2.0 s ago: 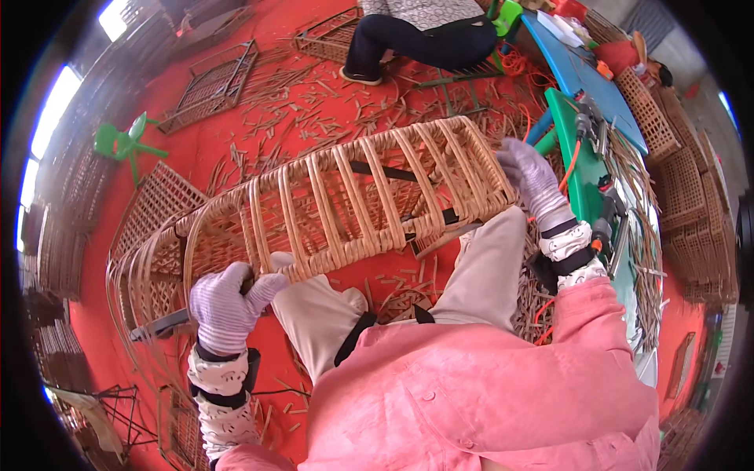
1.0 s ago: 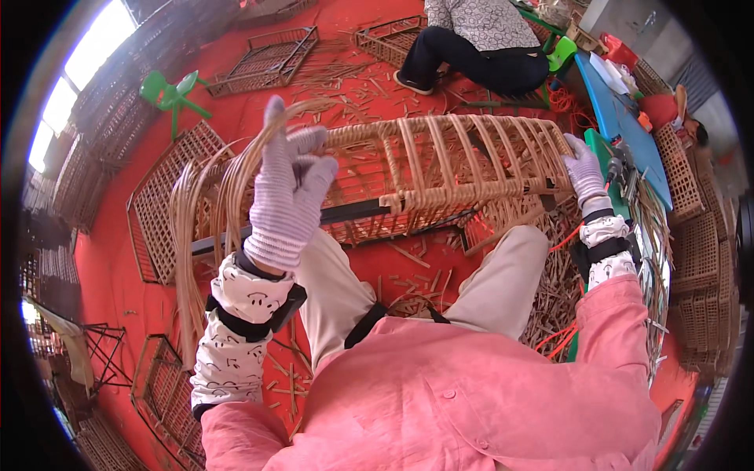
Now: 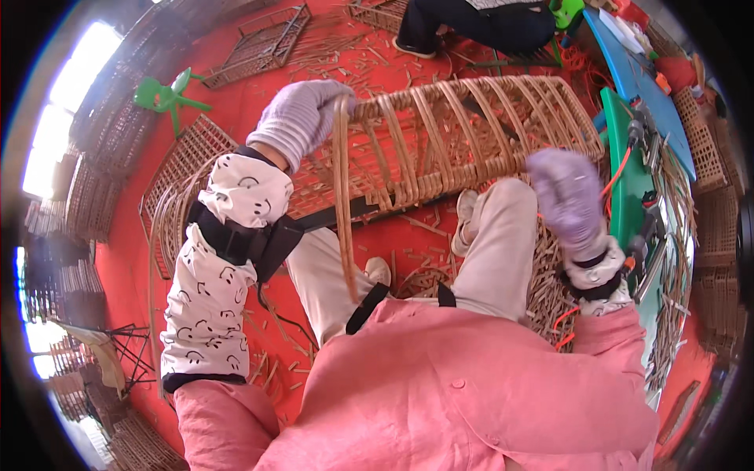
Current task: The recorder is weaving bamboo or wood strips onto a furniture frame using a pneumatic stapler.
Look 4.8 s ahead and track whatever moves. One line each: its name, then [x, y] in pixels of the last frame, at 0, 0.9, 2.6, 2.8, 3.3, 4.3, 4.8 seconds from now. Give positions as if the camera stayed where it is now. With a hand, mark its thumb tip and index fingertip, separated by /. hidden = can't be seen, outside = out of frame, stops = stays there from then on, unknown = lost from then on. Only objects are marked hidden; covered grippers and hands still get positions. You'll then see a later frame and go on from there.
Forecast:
woven wicker furniture frame: [389, 153] [288, 149] [258, 177] [239, 165] [258, 111] [357, 179] [360, 169]
bunch of tan weaving strips: [343, 194] hidden hidden hidden [142, 123] [385, 217] [405, 226]
left hand: [344, 89]/[350, 89] [156, 194]/[151, 202] [107, 259]/[111, 261] [140, 233]/[141, 238] [195, 143]/[182, 149] [361, 245]/[355, 227] [372, 227]/[360, 201]
right hand: [539, 173]/[535, 159] [405, 201]/[404, 199] [363, 181]/[362, 177] [384, 186]/[388, 184] [393, 140]/[395, 135] [404, 165]/[358, 231] [402, 220]/[399, 252]

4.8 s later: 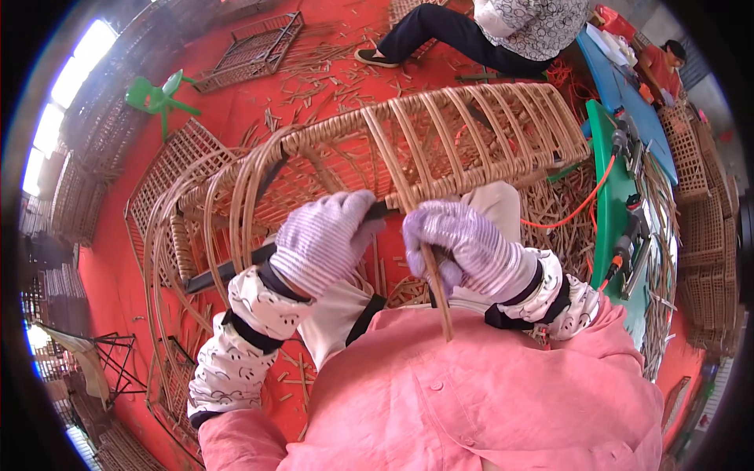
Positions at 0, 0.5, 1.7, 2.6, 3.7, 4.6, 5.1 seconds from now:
woven wicker furniture frame: [365, 171] [373, 158] [381, 161] [363, 164] [353, 165] [347, 165] [343, 173]
bunch of tan weaving strips: [418, 224] [407, 225] [365, 188] [362, 173] [378, 202] [378, 209] [372, 203]
left hand: [377, 228]/[365, 203] [372, 206]/[361, 182] [382, 214]/[380, 205] [352, 162]/[364, 162] [381, 255]/[384, 241] [382, 244]/[383, 226] [370, 259]/[366, 251]
right hand: [417, 218]/[412, 250] [408, 242]/[406, 261] [407, 250]/[402, 247] [373, 172]/[401, 184] [381, 212]/[375, 179] [389, 217]/[371, 182] [378, 221]/[379, 191]

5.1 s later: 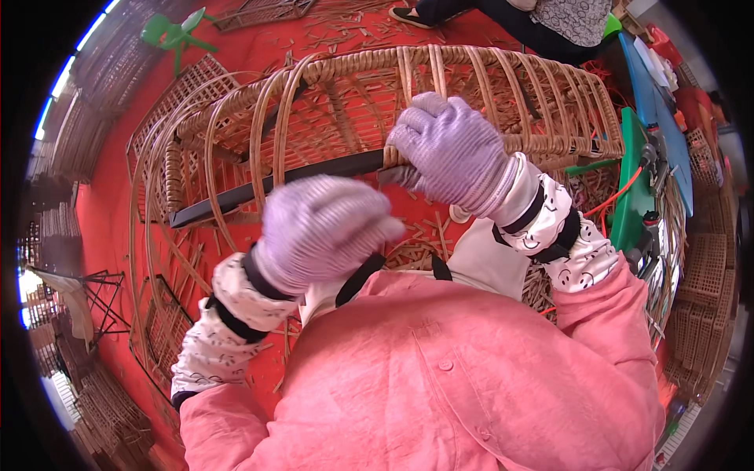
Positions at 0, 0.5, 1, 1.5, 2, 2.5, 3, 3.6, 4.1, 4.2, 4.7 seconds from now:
woven wicker furniture frame: [365, 115] [378, 113] [380, 110] [464, 106] [470, 107] [432, 114] [348, 134] [330, 145] [309, 149] [306, 146] [313, 137]
gray and red pneumatic stapler: [646, 241] [646, 241] [646, 241] [646, 241] [641, 249] [666, 231] [631, 139] [559, 173] [539, 153] [535, 146] [517, 148]
bunch of tan weaving strips: [392, 153] [393, 167] [394, 166] hidden hidden hidden [423, 141] [419, 124] [391, 120] [394, 119] [411, 108]
bunch of tan weaving strips: hidden hidden hidden hidden hidden hidden [285, 155] [292, 163] [273, 167] [273, 168] [277, 158]
left hand: [382, 213]/[379, 203] [371, 164]/[389, 147] [373, 184]/[384, 153] [354, 189]/[366, 168] [369, 202]/[369, 182] [374, 199]/[382, 184] [373, 214]/[385, 201] [385, 222]/[386, 198] [358, 213]/[348, 154] [354, 203]/[340, 130] [359, 195]/[348, 120]
right hand: [396, 174]/[403, 141] [401, 166]/[405, 150] [397, 170]/[406, 150] [406, 172]/[419, 134] [631, 240]/[650, 257] [655, 240]/[656, 242] [628, 234]/[609, 211] [550, 283]/[536, 264] [559, 293]/[552, 267] [562, 292]/[556, 266] [551, 272]/[550, 241]

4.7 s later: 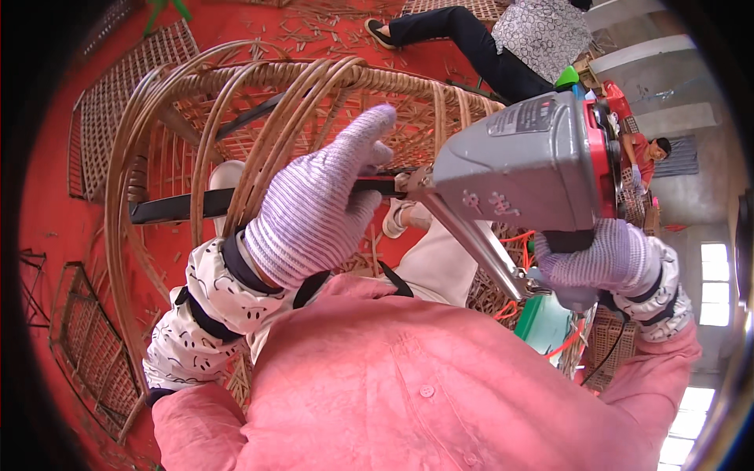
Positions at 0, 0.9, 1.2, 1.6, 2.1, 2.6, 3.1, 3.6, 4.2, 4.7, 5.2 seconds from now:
woven wicker furniture frame: [330, 124] [394, 121] [406, 134] [386, 129] [399, 133] [408, 126] [402, 122] [404, 124] [394, 121] [388, 112] [362, 125]
gray and red pneumatic stapler: [524, 177] [567, 269] [578, 268] stops
bunch of tan weaving strips: [439, 124] [405, 130] [408, 141] [408, 136] [419, 141] [433, 118] [428, 114] [433, 112] [434, 112] [431, 105] [427, 109]
bunch of tan weaving strips: [283, 135] [351, 162] [361, 181] [376, 184] [378, 170] [374, 128] [373, 121] [376, 131] [370, 125] [376, 193] [376, 176]
left hand: [358, 194]/[380, 116] [386, 80]/[376, 60] [391, 103]/[383, 86] [365, 105]/[357, 117] [377, 128]/[366, 139] [376, 95]/[376, 95] [378, 77]/[380, 85] [388, 91]/[391, 94] [375, 63]/[383, 85] [394, 233]/[391, 217] [360, 242]/[355, 218]
right hand: [537, 271]/[530, 250] [552, 260]/[566, 255] [442, 250]/[427, 227] [361, 231]/[350, 214] [375, 238]/[369, 206] [379, 204]/[396, 142] [378, 189]/[387, 139] [362, 197]/[387, 147] [375, 199]/[392, 138] [384, 186]/[382, 137] [365, 190]/[384, 159]

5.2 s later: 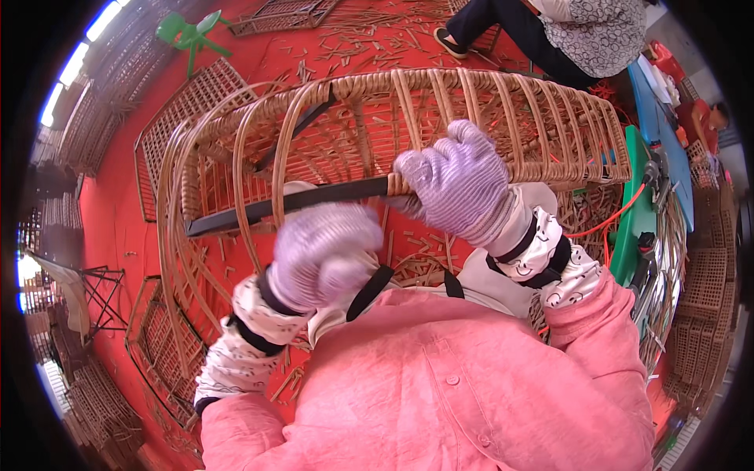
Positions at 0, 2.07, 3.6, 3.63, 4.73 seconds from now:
woven wicker furniture frame: [383, 135] [384, 137] [390, 142] [390, 142] [464, 118]
bunch of tan weaving strips: [397, 184] [385, 188] [396, 190] [396, 193] [427, 146]
left hand: [376, 250]/[372, 227] [382, 171]/[382, 162] [369, 214]/[373, 173] [371, 216]/[376, 175] [403, 166]/[435, 130]
right hand: [398, 197]/[410, 164] [388, 199]/[405, 172] [408, 156]/[419, 123] [410, 157]/[420, 124] [656, 244]/[664, 242]

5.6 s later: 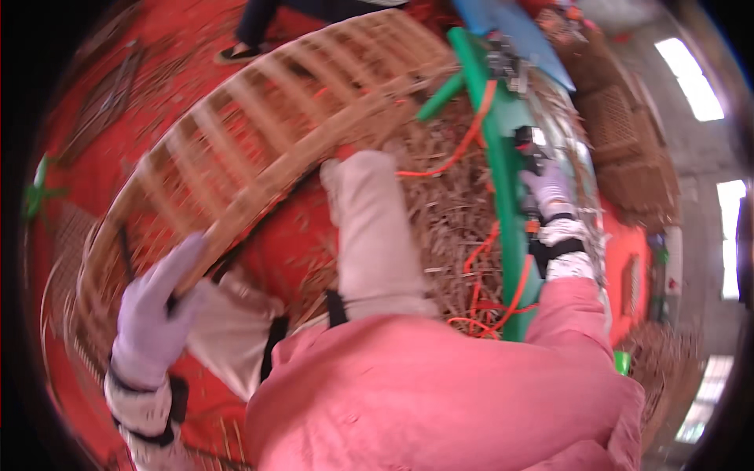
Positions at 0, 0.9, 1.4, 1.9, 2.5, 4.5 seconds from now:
woven wicker furniture frame: [242, 153] [169, 233] [148, 251] [144, 258] [142, 254] [182, 225]
gray and red pneumatic stapler: [536, 165] [535, 92] [409, 138] [387, 121] [394, 130] [546, 185]
bunch of tan weaving strips: [206, 241] [217, 249] [177, 204] [167, 205] [205, 260] [198, 240]
left hand: [193, 294]/[194, 243] [210, 289]/[214, 227] [213, 281]/[215, 222] [228, 310]/[221, 247] [223, 337]/[212, 236] [160, 253]/[175, 255]
right hand: [522, 175]/[546, 161] [536, 232]/[517, 167] [368, 309]/[326, 253] [364, 323]/[342, 277] [407, 333]/[402, 302] [554, 172]/[561, 140]

